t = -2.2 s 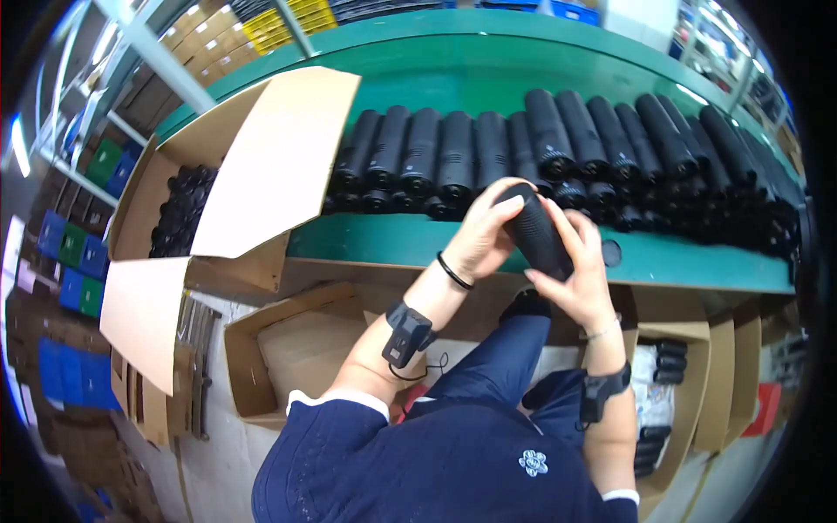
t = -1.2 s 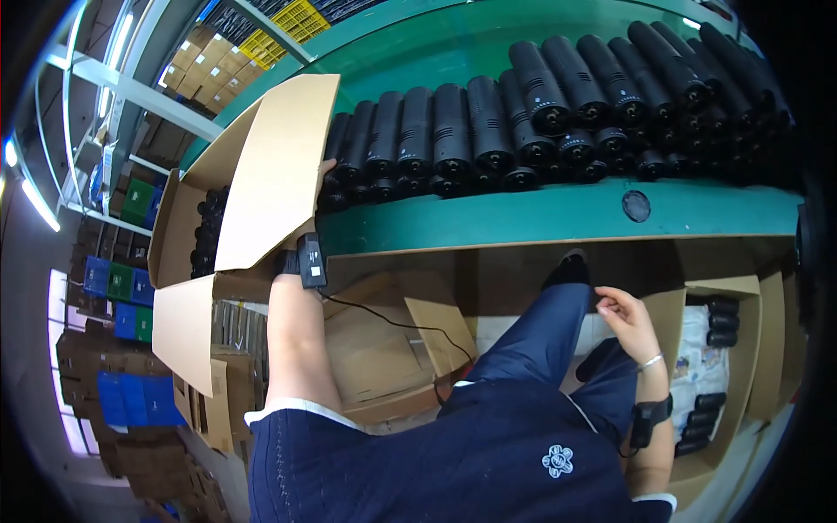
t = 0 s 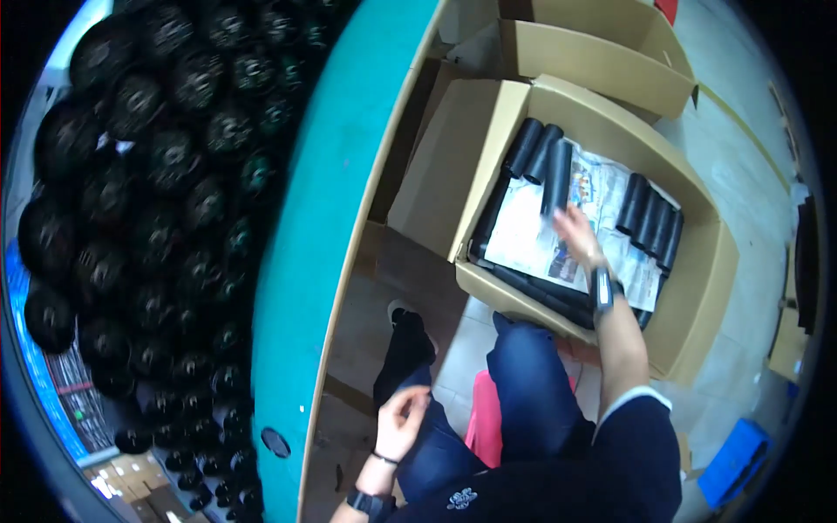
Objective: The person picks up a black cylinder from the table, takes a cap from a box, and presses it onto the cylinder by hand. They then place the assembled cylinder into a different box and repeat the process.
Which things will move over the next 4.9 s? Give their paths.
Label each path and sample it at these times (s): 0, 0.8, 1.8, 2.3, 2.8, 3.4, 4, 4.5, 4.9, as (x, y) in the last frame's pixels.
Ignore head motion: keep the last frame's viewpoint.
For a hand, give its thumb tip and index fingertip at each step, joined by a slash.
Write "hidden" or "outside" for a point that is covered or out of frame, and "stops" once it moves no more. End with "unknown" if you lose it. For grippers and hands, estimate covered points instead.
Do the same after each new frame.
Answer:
black cylinder: (557, 178) outside outside outside hidden hidden hidden hidden hidden
black cylinder: (543, 153) (543, 153) (543, 153) (543, 153) (543, 153) (564, 149) (402, 493) outside outside
left hand: (422, 400)/(422, 388) outside/(338, 522) outside/(221, 516) (187, 516)/(172, 495) (169, 491)/(152, 481) (406, 450)/(414, 428) (444, 498)/(393, 449) outside outside/(367, 509)
right hand: (550, 215)/(551, 206) outside/(346, 505) outside/(217, 508) outside (470, 338)/(465, 330) (541, 167)/(554, 173) (474, 449)/(460, 404) outside (521, 429)/(516, 387)

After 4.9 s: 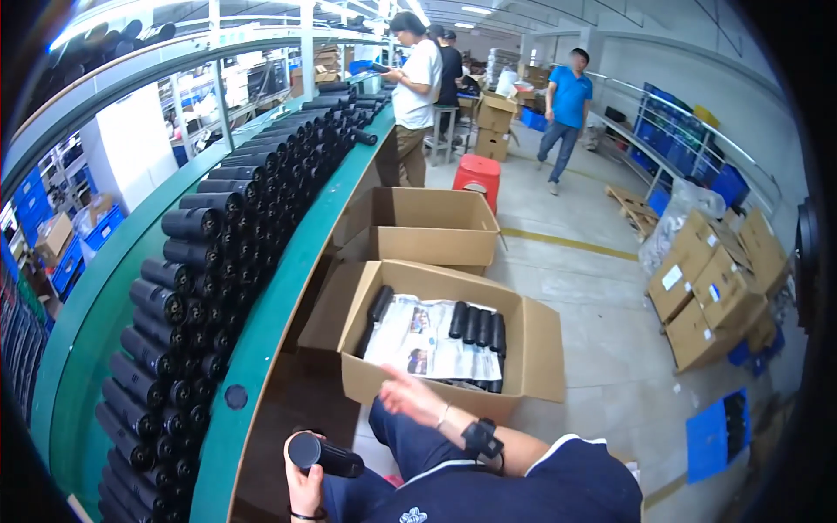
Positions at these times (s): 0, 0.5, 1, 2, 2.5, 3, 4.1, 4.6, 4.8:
black cylinder: (327, 456) (341, 440) (338, 442) (336, 428) (245, 503) hidden hidden hidden hidden
left hand: (323, 468)/(304, 433) (344, 449)/(321, 418) (359, 454)/(323, 423) (294, 437)/(291, 402) (289, 519)/(243, 502) unknown
right hand: (392, 386)/(382, 371) (465, 380)/(462, 383) (341, 433)/(322, 426) (361, 461)/(335, 408) (365, 471)/(341, 462) (367, 482)/(350, 483) (382, 448)/(370, 447) (454, 346)/(457, 346) (452, 329)/(467, 324)

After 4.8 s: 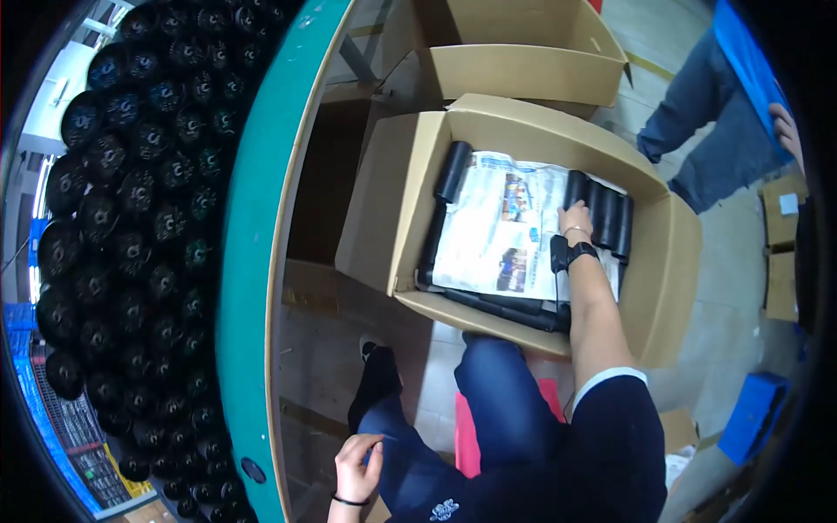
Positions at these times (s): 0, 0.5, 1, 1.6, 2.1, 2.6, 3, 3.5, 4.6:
black cylinder: (575, 195) (464, 332) outside outside outside hidden hidden hidden hidden
black cylinder: (452, 171) (452, 171) (452, 171) (452, 171) (452, 171) (452, 171) (465, 163) (416, 342) outside
left hand: (378, 444)/(380, 438) (458, 386)/(400, 334) (394, 522)/(352, 522) outside outside (157, 506)/(170, 507) (302, 500)/(299, 486) (424, 373)/(364, 327) outside/(268, 507)
right hand: (561, 209)/(581, 201) (487, 374)/(494, 315) outside/(356, 516) outside outside (439, 313)/(433, 307) (453, 177)/(466, 177) (447, 359)/(439, 313) outside

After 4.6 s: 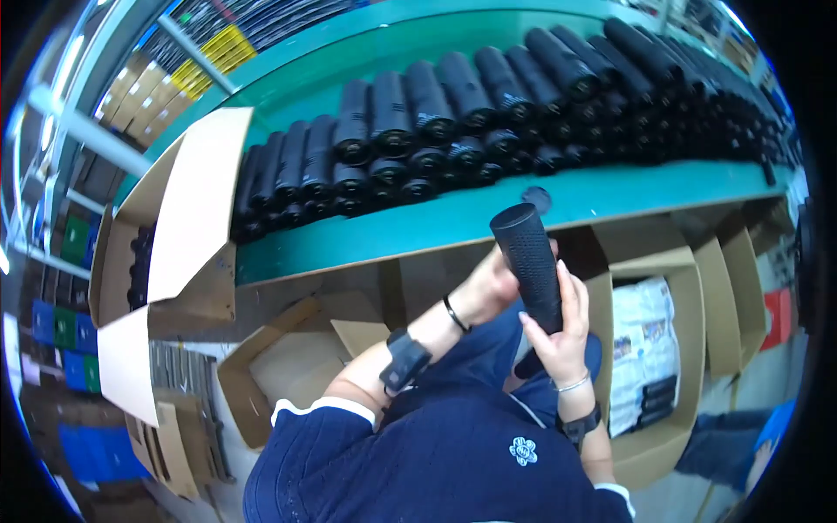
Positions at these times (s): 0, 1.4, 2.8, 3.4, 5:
black cylinder: (530, 268) (548, 303) (345, 230) (258, 161) hidden
left hand: (517, 271)/(538, 228) (520, 330)/(530, 252) (302, 218)/(362, 183) (274, 150)/(264, 134) (600, 25)/outside
right hand: (527, 319)/(563, 264) (558, 299)/(551, 255) (567, 322)/(545, 291) (524, 337)/(514, 325) (574, 354)/(569, 346)

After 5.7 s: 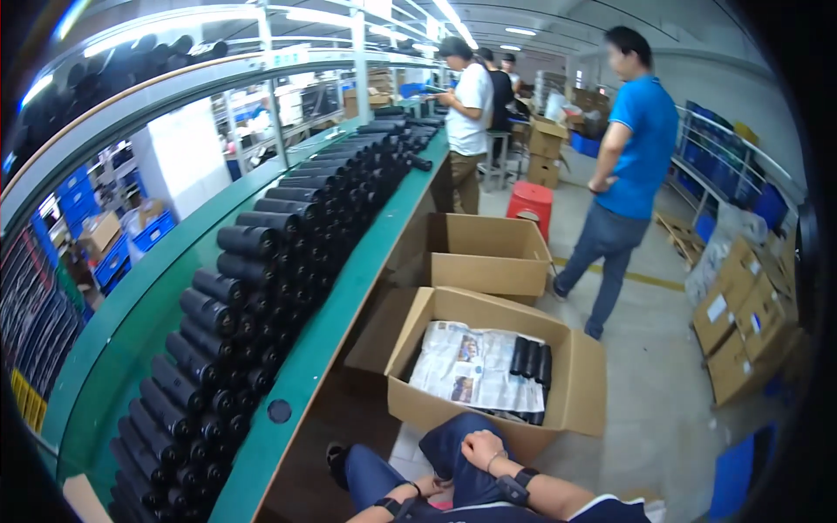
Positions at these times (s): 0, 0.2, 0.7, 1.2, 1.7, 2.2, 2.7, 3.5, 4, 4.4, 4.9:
black cylinder: (519, 356) (519, 356) (519, 356) (519, 356) (519, 356) (519, 356) (519, 356) (493, 364) (441, 376) (419, 363) (414, 324)
round black cap: hidden hidden hidden hidden hidden hidden hidden (507, 335) (507, 335) (509, 349) (482, 277)
left hand: (445, 493)/(445, 484) (433, 467)/(434, 470) (438, 460)/(441, 475) (441, 464)/(440, 473) (440, 466)/(440, 470) (432, 480)/(428, 479) (428, 470)/(430, 473) (452, 411)/(450, 409) (446, 388)/(431, 378) (432, 386)/(415, 373) (426, 351)/(411, 348)
right hand: (465, 445)/(469, 446) (481, 450)/(486, 453) (484, 448)/(488, 450) (485, 445)/(488, 447) (491, 446)/(490, 448) (470, 446)/(471, 448) (530, 422)/(530, 426) (495, 393)/(504, 374) (506, 369)/(504, 368) (516, 359)/(513, 347) (501, 296)/(479, 304)

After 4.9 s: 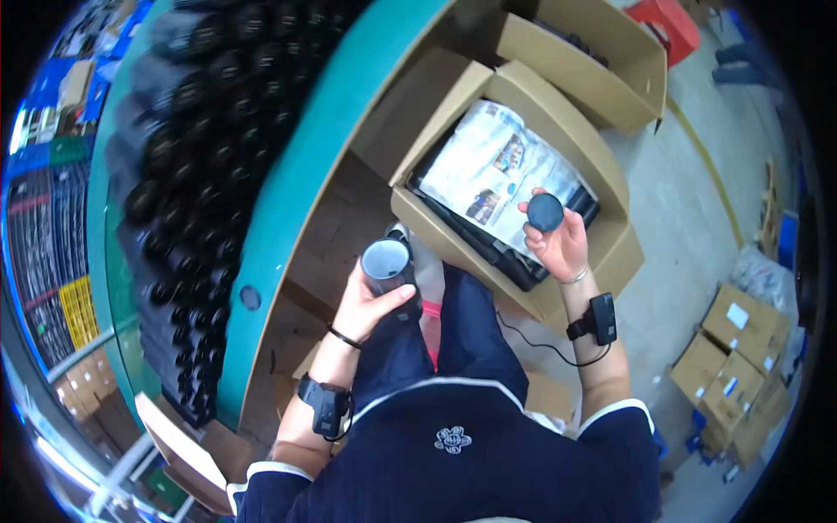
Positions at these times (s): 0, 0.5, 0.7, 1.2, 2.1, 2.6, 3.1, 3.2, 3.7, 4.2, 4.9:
black cylinder: (391, 276) (225, 452) (223, 449) (218, 436) (190, 405) (187, 406) (198, 374) (201, 372) (205, 378) (201, 378) (200, 372)
round black cap: (545, 212) (373, 370) (226, 451) hidden hidden hidden hidden hidden hidden hidden hidden
round black cap: (250, 297) (250, 297) (250, 297) (240, 310) (222, 336) (182, 376) (195, 355) (199, 352) (211, 350) stops
left hand: (408, 289)/(397, 255) (234, 419)/(221, 405) (224, 419)/(213, 411) (240, 424)/(226, 407) (222, 399)/(201, 364) (217, 402)/(196, 360) (234, 362)/(206, 339) (236, 359)/(208, 337) (211, 359)/(204, 334) (230, 357)/(204, 347) (229, 355)/(201, 342)
right hand: (568, 206)/(533, 190) (422, 296)/(385, 271) (228, 403)/(231, 380) (150, 488)/(145, 477) (243, 339)/(221, 315) (201, 379)/(176, 346) (193, 333)/(189, 321) (193, 329)/(194, 318) (203, 331)/(208, 315) stops

